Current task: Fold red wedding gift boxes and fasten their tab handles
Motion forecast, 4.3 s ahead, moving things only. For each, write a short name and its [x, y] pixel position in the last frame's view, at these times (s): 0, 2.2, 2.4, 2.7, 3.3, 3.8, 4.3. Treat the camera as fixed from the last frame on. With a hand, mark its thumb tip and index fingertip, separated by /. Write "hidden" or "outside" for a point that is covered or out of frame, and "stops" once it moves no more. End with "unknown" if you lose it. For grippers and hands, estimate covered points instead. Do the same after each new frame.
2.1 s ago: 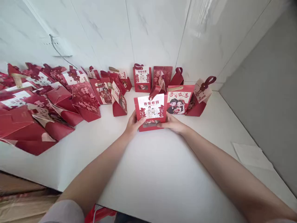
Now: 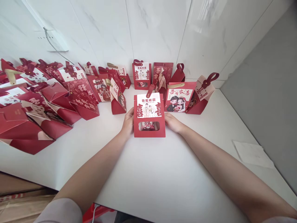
red wedding gift box with white label, window and red tab handle: [149, 115] [156, 119] [148, 113] [146, 115] [145, 106] [147, 109] [155, 105]
left hand: [142, 112]/[142, 107] [148, 117]/[146, 123] [138, 110]/[139, 115] [129, 113]/[136, 101] [127, 107]/[136, 104] [132, 108]/[139, 105] [155, 126]/[142, 100]

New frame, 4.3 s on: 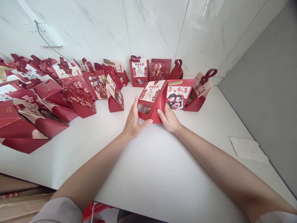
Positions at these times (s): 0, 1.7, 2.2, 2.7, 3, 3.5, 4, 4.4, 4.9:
red wedding gift box with white label, window and red tab handle: [152, 102] [146, 106] [146, 107] [146, 105] [150, 105] [140, 110] [139, 114] stops
right hand: [157, 111]/[155, 99] [154, 123]/[150, 104] [154, 122]/[150, 104] [154, 121]/[150, 104] [153, 117]/[152, 103] [154, 117]/[148, 108] [151, 125]/[144, 112] stops

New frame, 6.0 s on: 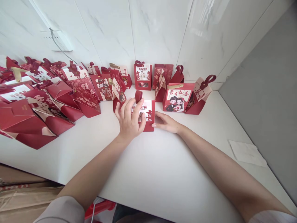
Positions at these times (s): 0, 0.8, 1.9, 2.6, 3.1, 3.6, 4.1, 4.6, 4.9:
red wedding gift box with white label, window and red tab handle: [144, 115] [144, 115] [144, 116] [143, 107] [147, 111] [150, 112] stops
left hand: [144, 115]/[142, 100] [143, 114]/[146, 102] [145, 114]/[144, 99] [134, 106]/[131, 97] [138, 106]/[145, 109] [136, 103]/[146, 114] [137, 103]/[147, 115] stops
right hand: [152, 126]/[147, 115] [152, 126]/[147, 116] [152, 127]/[147, 115] [154, 119]/[151, 106] [152, 123]/[150, 109] [156, 116]/[153, 111] [156, 117]/[154, 109] stops

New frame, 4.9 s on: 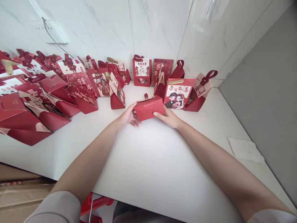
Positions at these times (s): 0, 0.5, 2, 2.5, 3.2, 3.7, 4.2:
red wedding gift box with white label, window and red tab handle: [149, 108] [149, 108] [149, 95] [145, 102] [146, 109] [146, 108] [148, 104]
left hand: [137, 100]/[146, 113] [137, 100]/[146, 114] [148, 114]/[143, 101] [143, 112]/[131, 94] [142, 126]/[146, 103] [128, 103]/[135, 97] [137, 104]/[141, 102]
right hand: [154, 113]/[153, 105] [154, 113]/[153, 105] [154, 116]/[156, 96] [153, 118]/[147, 109] [152, 126]/[152, 100] [158, 109]/[154, 113] [158, 109]/[157, 118]

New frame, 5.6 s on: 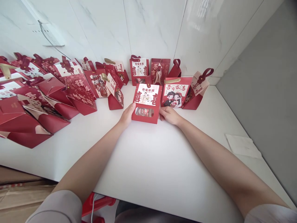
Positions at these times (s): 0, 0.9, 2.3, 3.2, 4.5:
red wedding gift box with white label, window and red tab handle: [147, 103] [149, 107] stops
left hand: [134, 103]/[141, 103] [147, 128]/[146, 109] [146, 129]/[147, 112] stops

